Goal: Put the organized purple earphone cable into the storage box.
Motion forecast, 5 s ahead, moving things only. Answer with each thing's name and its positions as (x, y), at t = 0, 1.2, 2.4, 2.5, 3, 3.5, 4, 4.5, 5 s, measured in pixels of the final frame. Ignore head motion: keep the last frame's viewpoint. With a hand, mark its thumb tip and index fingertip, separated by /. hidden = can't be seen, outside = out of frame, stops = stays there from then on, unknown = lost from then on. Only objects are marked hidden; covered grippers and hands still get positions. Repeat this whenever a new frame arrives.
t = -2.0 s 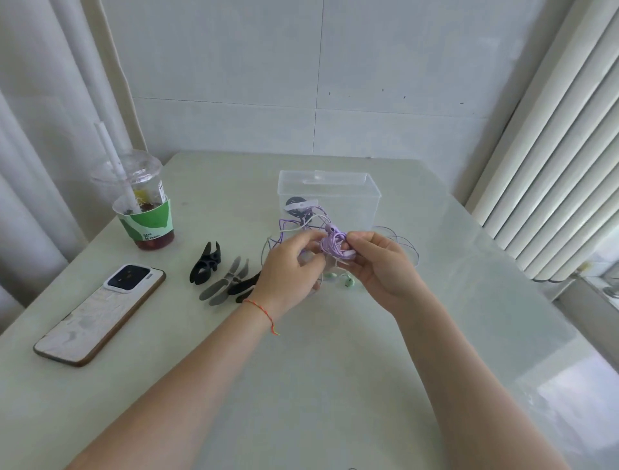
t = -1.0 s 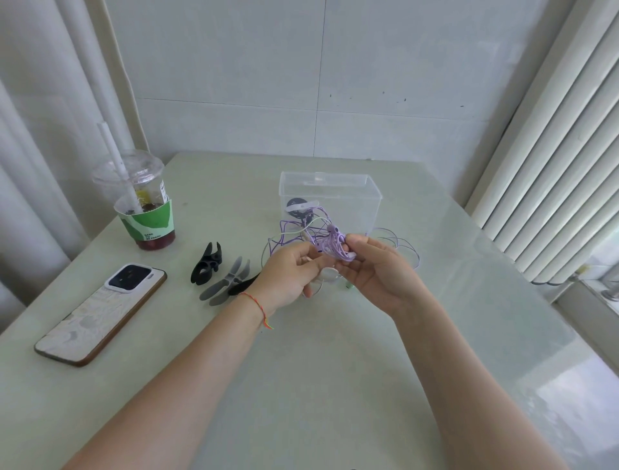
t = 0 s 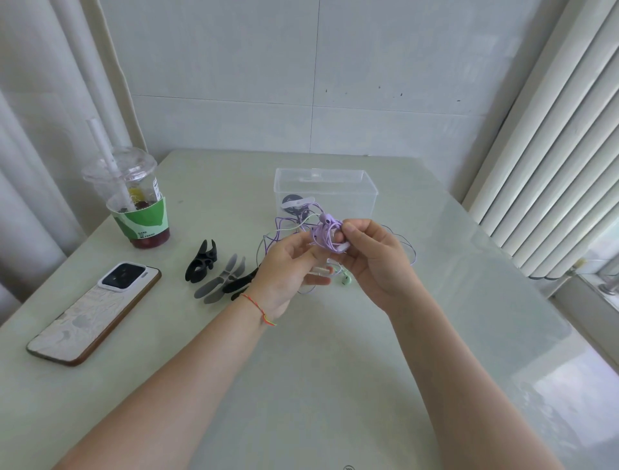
white cable clip: (320, 257) (328, 249) (324, 249) (324, 249) (326, 245) (325, 245) (318, 239) (319, 243) (321, 236)
left hand: (332, 245)/(335, 239) (332, 253)/(340, 247) (317, 248)/(329, 242) (311, 247)/(323, 235) (307, 241)/(322, 230) (319, 247)/(321, 230) (307, 243)/(316, 225) (305, 246)/(311, 237) (307, 236)/(310, 229)
right hand: (345, 228)/(340, 231) (338, 239)/(342, 240) (337, 237)/(337, 235) (337, 236)/(333, 231) (341, 236)/(331, 230) (345, 236)/(334, 227) (334, 233)/(342, 223) (344, 225)/(329, 230) (337, 232)/(340, 227)

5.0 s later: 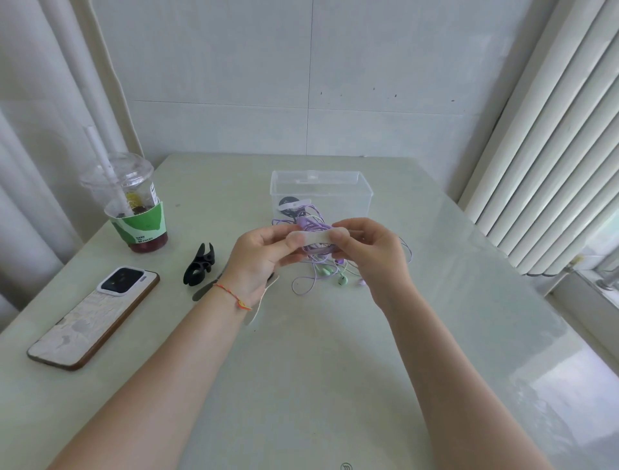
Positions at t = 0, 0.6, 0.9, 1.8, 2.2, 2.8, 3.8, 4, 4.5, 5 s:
coiled purple earphones: (315, 237) (317, 235) (313, 238) (317, 239) (319, 240) (318, 236) (331, 222) (332, 222) (336, 224) (335, 228)
white cable clip: (316, 237) (318, 243) (316, 247) (320, 249) (322, 243) (324, 233) (335, 220) stops
left hand: (302, 238)/(305, 231) (311, 246)/(304, 217) (314, 248)/(323, 229) (296, 234)/(308, 235) (301, 235)/(309, 232) (298, 235)/(308, 217) (309, 222)/(310, 214) (307, 224)/(312, 217) (322, 224)/(324, 230) (330, 229)/(322, 234)
right hand: (332, 234)/(334, 229) (331, 251)/(328, 236) (330, 253)/(324, 237) (329, 249)/(327, 240) (330, 242)/(331, 234) (335, 232)/(337, 226) (345, 224)/(347, 224) (347, 224)/(349, 220) (350, 223)/(349, 217) (350, 219)/(341, 219)

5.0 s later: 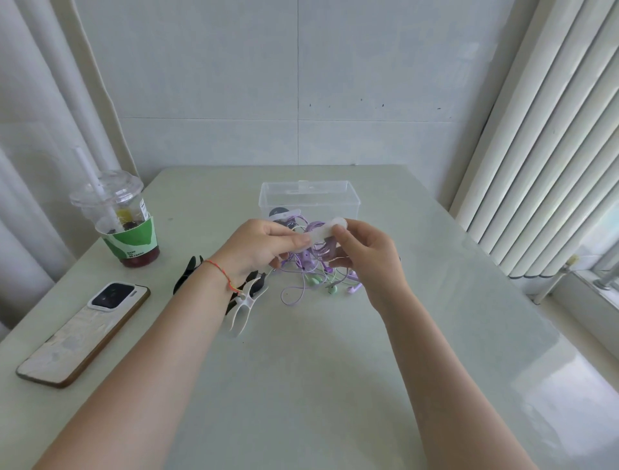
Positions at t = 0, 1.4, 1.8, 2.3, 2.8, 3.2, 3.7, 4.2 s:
coiled purple earphones: (320, 238) (300, 226) (302, 230) (300, 232) (305, 239) (300, 230) (324, 163) (327, 207)
white cable clip: (322, 233) (291, 224) (293, 232) (295, 236) (309, 232) (293, 234) (320, 167) (324, 208)
left hand: (315, 239)/(308, 245) (306, 230)/(304, 223) (303, 236)/(302, 230) (303, 238)/(306, 234) (314, 235)/(319, 234) (320, 240)/(315, 227) (265, 194)/(269, 188) (272, 201)/(279, 199)
right hand: (335, 229)/(327, 229) (323, 248)/(325, 249) (325, 245)/(324, 244) (329, 243)/(326, 239) (319, 247)/(317, 253) (311, 233)/(312, 241) (332, 166)/(337, 173) (316, 203)/(331, 200)

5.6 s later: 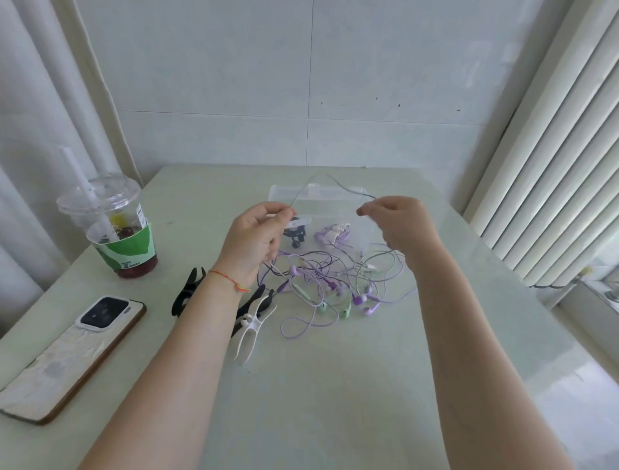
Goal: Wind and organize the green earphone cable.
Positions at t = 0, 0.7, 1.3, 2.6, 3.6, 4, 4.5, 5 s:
green earphones: (327, 223) (340, 227) (334, 260) (332, 246) (329, 266) (331, 265) (348, 249) (336, 227)
tangled loose purple earphones: (327, 280) (324, 276) (320, 272) (325, 270) (320, 269) (318, 274) (308, 262) (316, 265)
left hand: (291, 215)/(294, 217) (312, 235)/(314, 238) (317, 235)/(319, 232) (321, 277)/(312, 255) (318, 236)/(317, 238) (323, 247)/(325, 234) (259, 240)/(278, 226) (325, 243)/(326, 226)
right hand: (364, 206)/(359, 212) (388, 173)/(376, 172) (311, 216)/(312, 198) (358, 176)/(347, 186) (336, 212)/(318, 198) (339, 222)/(327, 228) (374, 198)/(365, 202) (361, 176)/(356, 177)

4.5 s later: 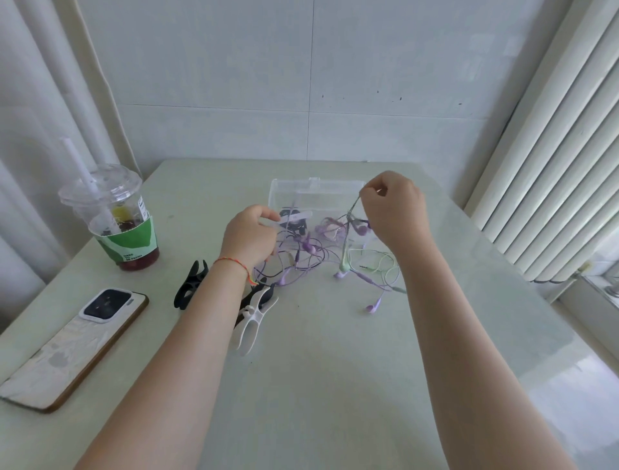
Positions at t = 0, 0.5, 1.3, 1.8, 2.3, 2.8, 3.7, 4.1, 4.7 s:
green earphones: (349, 242) (338, 219) (340, 221) (340, 239) (339, 248) (336, 238) (339, 239) (342, 245) (339, 245)
tangled loose purple earphones: (309, 255) (317, 257) (322, 259) (315, 272) stops
left hand: (260, 233)/(279, 219) (327, 235)/(328, 218) (327, 266)/(317, 235) (330, 249)/(335, 241) (301, 237)/(314, 222) (304, 235)/(305, 231) (320, 241)/(321, 233) (312, 236)/(318, 244) (306, 241)/(312, 241)
right hand: (376, 190)/(367, 194) (362, 168)/(357, 168) (374, 166)/(368, 165) (353, 176)/(348, 176) (347, 198)/(338, 198) (360, 181)/(354, 181) (371, 182)/(366, 180) (368, 183)/(364, 182) (346, 182)/(342, 182)

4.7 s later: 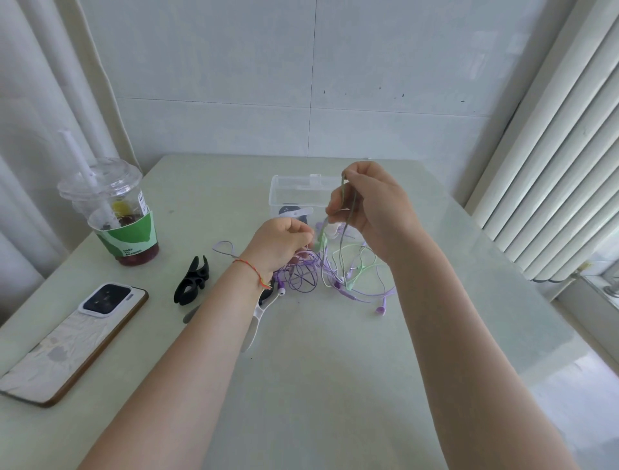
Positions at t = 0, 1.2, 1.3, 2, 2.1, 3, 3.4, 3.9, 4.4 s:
green earphones: (340, 242) (327, 216) (323, 219) (303, 201) (309, 198) (302, 194) (313, 227) (301, 223) (283, 222)
left hand: (307, 238)/(313, 237) (292, 220)/(303, 218) (296, 234)/(300, 239) (241, 195)/(252, 201) (238, 200)/(245, 202) (248, 195)/(252, 199) (327, 211)/(334, 230) (297, 192)/(310, 202) (282, 202)/(291, 206)
right hand: (348, 178)/(345, 178) (347, 200)/(341, 201) (344, 201)/(337, 203) (352, 209)/(347, 210) (370, 203)/(366, 209) (369, 198)/(358, 228) (352, 184)/(344, 191) (313, 221)/(321, 208) (321, 223)/(318, 226)

